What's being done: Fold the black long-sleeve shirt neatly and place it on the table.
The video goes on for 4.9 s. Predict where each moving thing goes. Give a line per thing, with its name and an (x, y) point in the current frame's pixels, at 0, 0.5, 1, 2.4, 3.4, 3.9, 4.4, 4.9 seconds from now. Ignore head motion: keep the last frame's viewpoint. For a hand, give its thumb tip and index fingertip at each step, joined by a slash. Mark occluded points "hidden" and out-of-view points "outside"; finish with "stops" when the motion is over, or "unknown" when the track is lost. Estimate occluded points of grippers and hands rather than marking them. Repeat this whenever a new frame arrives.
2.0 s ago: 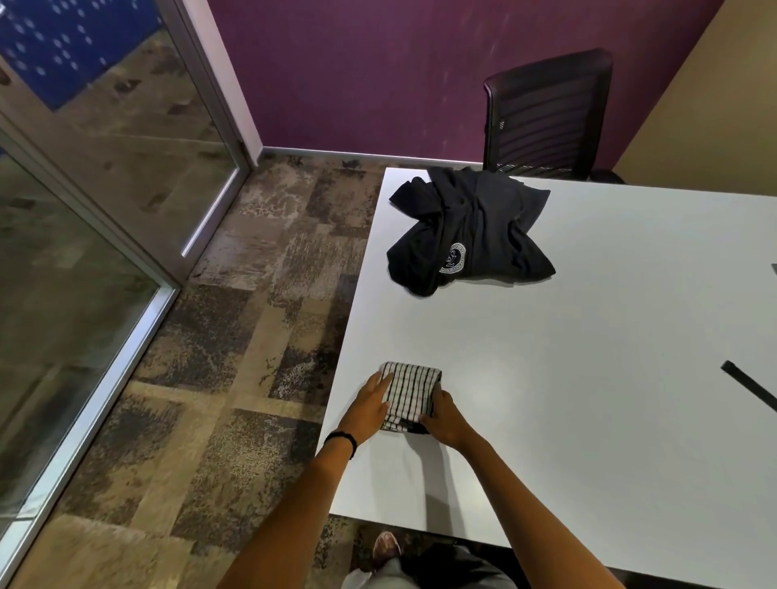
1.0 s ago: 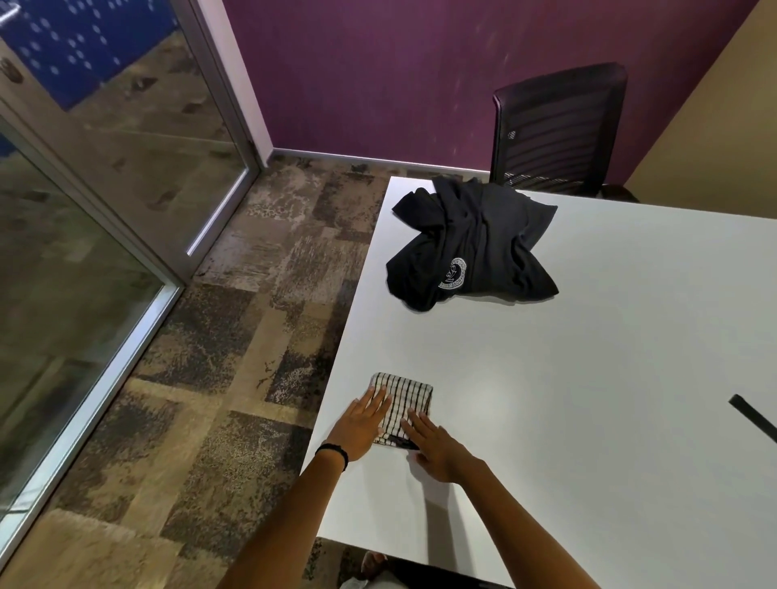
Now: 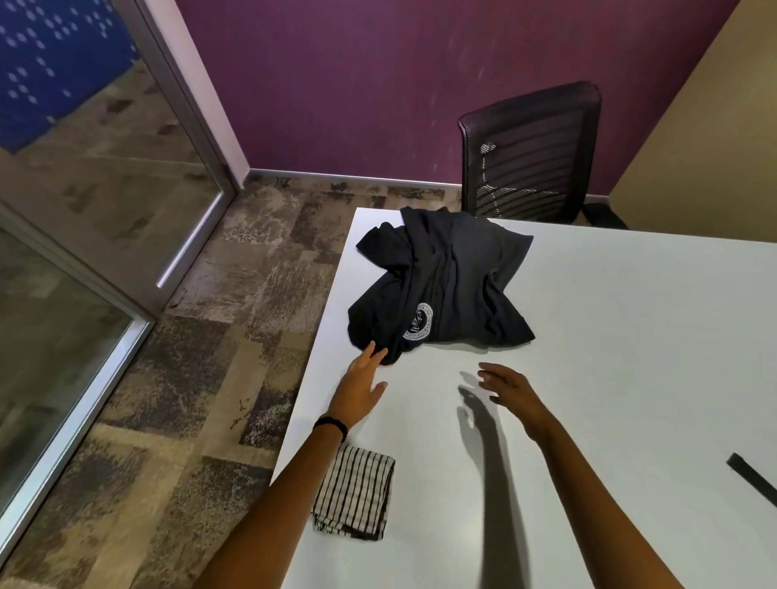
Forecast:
black long-sleeve shirt: (439, 282) (439, 282) (441, 282) (467, 357) (463, 341) (471, 323) (529, 337) (546, 327)
left hand: (385, 380)/(384, 347) (401, 351)/(362, 314) (387, 333)/(380, 336) (375, 383)/(360, 363) (400, 402)/(413, 376) (523, 387)/(508, 378) (608, 249)/(564, 271) (655, 140)/(621, 168)
right hand: (483, 378)/(478, 367) (485, 338)/(487, 343) (483, 338)/(489, 340) (461, 434)/(455, 428) (488, 412)/(479, 404) (518, 378)/(514, 366) (494, 404)/(510, 383) (475, 401)/(486, 377)

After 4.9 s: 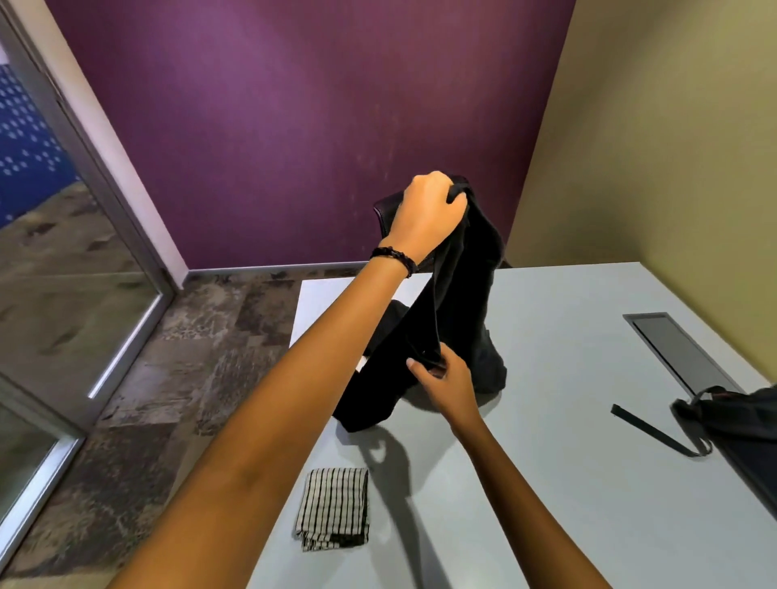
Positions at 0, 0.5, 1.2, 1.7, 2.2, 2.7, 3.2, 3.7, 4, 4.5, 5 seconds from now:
black long-sleeve shirt: (449, 316) (449, 304) (510, 325) (514, 302) (488, 286) (502, 192) (473, 349) (475, 409) (474, 422) (469, 432) (472, 429)
left hand: (453, 193)/(437, 203) (374, 127)/(362, 145) (416, 136)/(420, 120) (396, 114)/(418, 114) (409, 115)/(418, 118) (409, 119)/(416, 122) (433, 397)/(433, 394) (449, 534)/(451, 527) (447, 565)/(449, 560) (438, 572)/(445, 563) (371, 461)/(352, 438)
right hand: (409, 361)/(415, 347) (550, 261)/(539, 253) (712, 90)/(699, 77) (703, 52)/(704, 52) (605, 106)/(599, 105) (642, 117)/(618, 106) (610, 381)/(601, 384) (625, 526)/(614, 518) (627, 571)/(611, 555) outside/(594, 575) (492, 544)/(471, 516)

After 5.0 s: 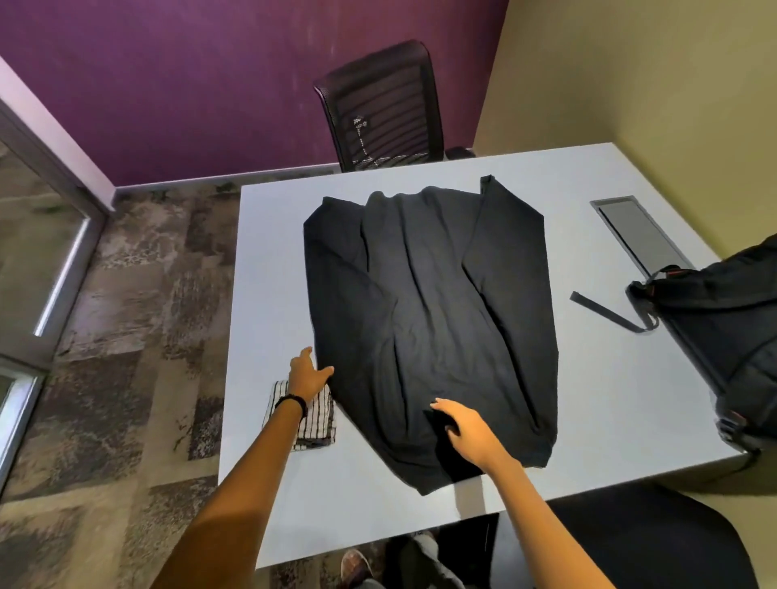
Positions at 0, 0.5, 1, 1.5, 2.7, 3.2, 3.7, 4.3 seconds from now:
black long-sleeve shirt: (433, 328) (431, 324) (415, 320) (417, 323) (422, 326) (445, 317) (445, 325) (450, 316)
left hand: (332, 368)/(312, 349) (339, 351)/(335, 357) (269, 393)/(267, 398) (281, 391)/(278, 391) (315, 365)/(305, 349) (461, 391)/(463, 367) (377, 378)/(355, 352) (366, 344)/(348, 325)
right hand: (452, 427)/(434, 406) (437, 445)/(420, 421) (429, 408)/(415, 411) (374, 463)/(399, 446) (414, 500)/(424, 491) (451, 501)/(468, 501) (447, 445)/(474, 464) (426, 343)/(426, 328)

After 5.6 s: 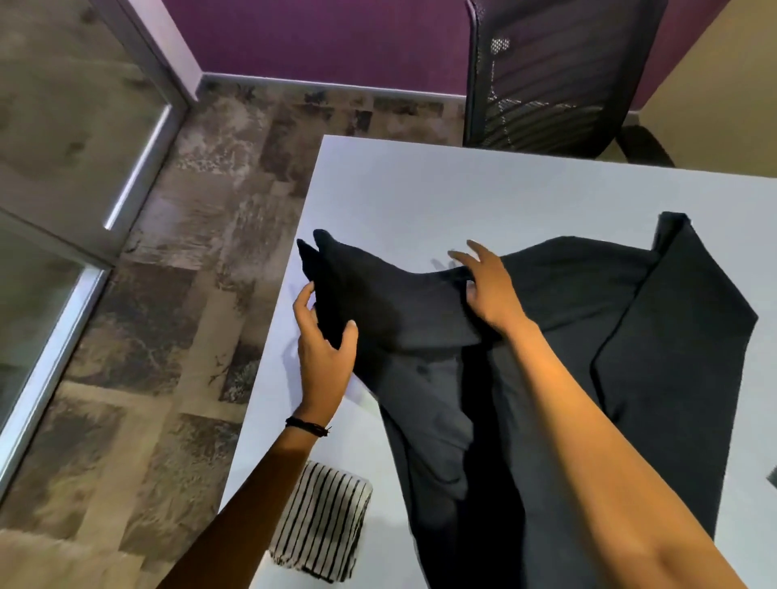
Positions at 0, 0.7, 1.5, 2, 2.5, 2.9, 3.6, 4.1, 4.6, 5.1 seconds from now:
black long-sleeve shirt: (522, 407) (504, 403) (506, 413) (530, 417) hidden hidden hidden (552, 443) (546, 406) (546, 379)
left hand: (353, 319)/(321, 281) (362, 288)/(368, 261) (269, 315)/(235, 273) (412, 457)/(414, 450) unknown
right hand: (475, 284)/(454, 257) (410, 201)/(395, 231) (443, 160)/(436, 173) (460, 201)/(470, 201) unknown

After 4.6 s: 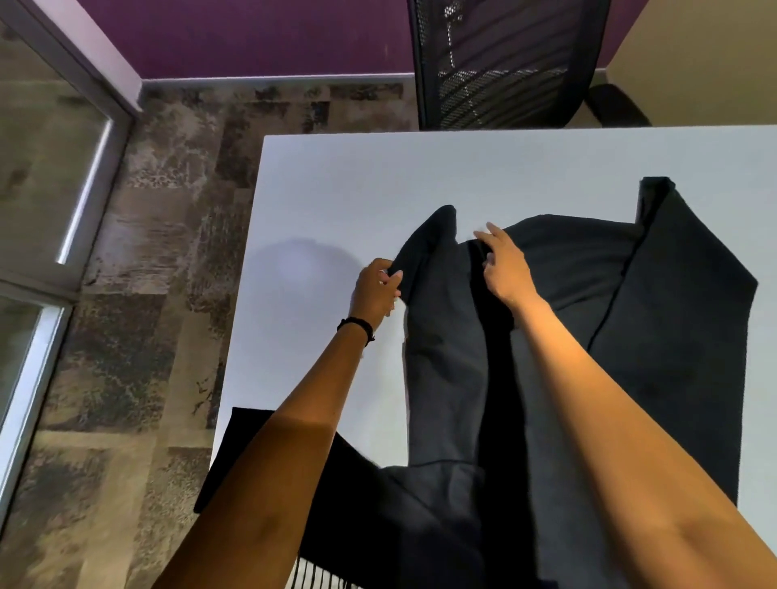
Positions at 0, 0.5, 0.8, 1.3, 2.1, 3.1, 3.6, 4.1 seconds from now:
black long-sleeve shirt: (540, 413) (537, 385) (541, 390) (540, 395) (555, 443) (549, 511) (555, 540) (547, 515)
left hand: (401, 269)/(398, 270) (401, 173)/(402, 171) (410, 209)/(400, 201) (411, 207)/(410, 212) (419, 292)/(406, 269) outside/(430, 588) outside outside
right hand: (496, 261)/(479, 232) (507, 214)/(501, 190) (491, 224)/(492, 229) (511, 230)/(509, 222) (537, 326)/(530, 319) outside outside outside

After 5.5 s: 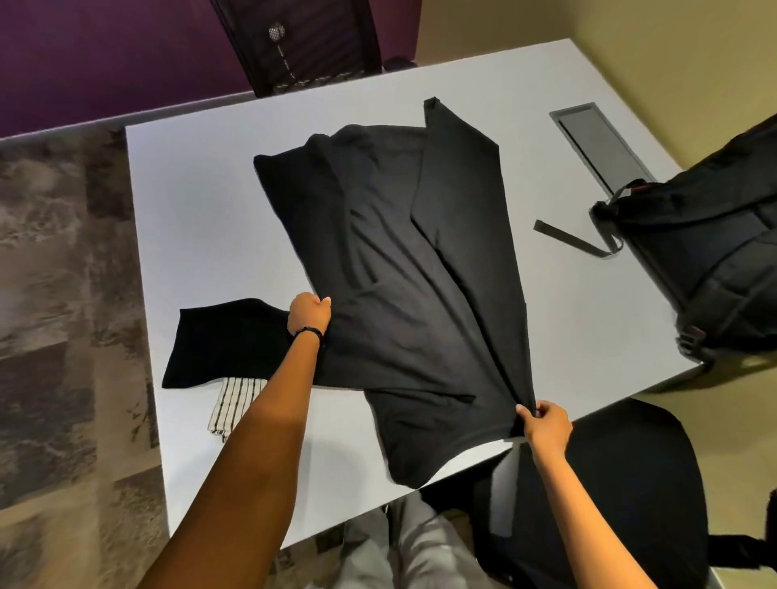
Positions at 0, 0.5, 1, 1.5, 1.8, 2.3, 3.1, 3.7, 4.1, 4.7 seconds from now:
black long-sleeve shirt: (407, 291) (404, 283) (403, 285) (402, 285) (405, 287) (414, 289) (405, 289) (388, 260) (389, 261) (407, 255)
left hand: (328, 299)/(323, 311) (340, 313)/(327, 310) (343, 306)/(340, 308) (346, 302)/(342, 302) (354, 305)/(351, 290) (244, 327)/(229, 307) (185, 301)/(167, 301) (162, 226)/(172, 191) (197, 178)/(210, 129) (285, 124)/(295, 89)
right hand: (520, 408)/(525, 417) (423, 289)/(417, 278) (369, 269)/(381, 262) (380, 252)/(389, 251) (413, 252)/(407, 242) (411, 356)/(404, 327) (413, 320)/(402, 308) (376, 299)/(369, 284) (406, 277)/(410, 278) (424, 276)/(440, 287)

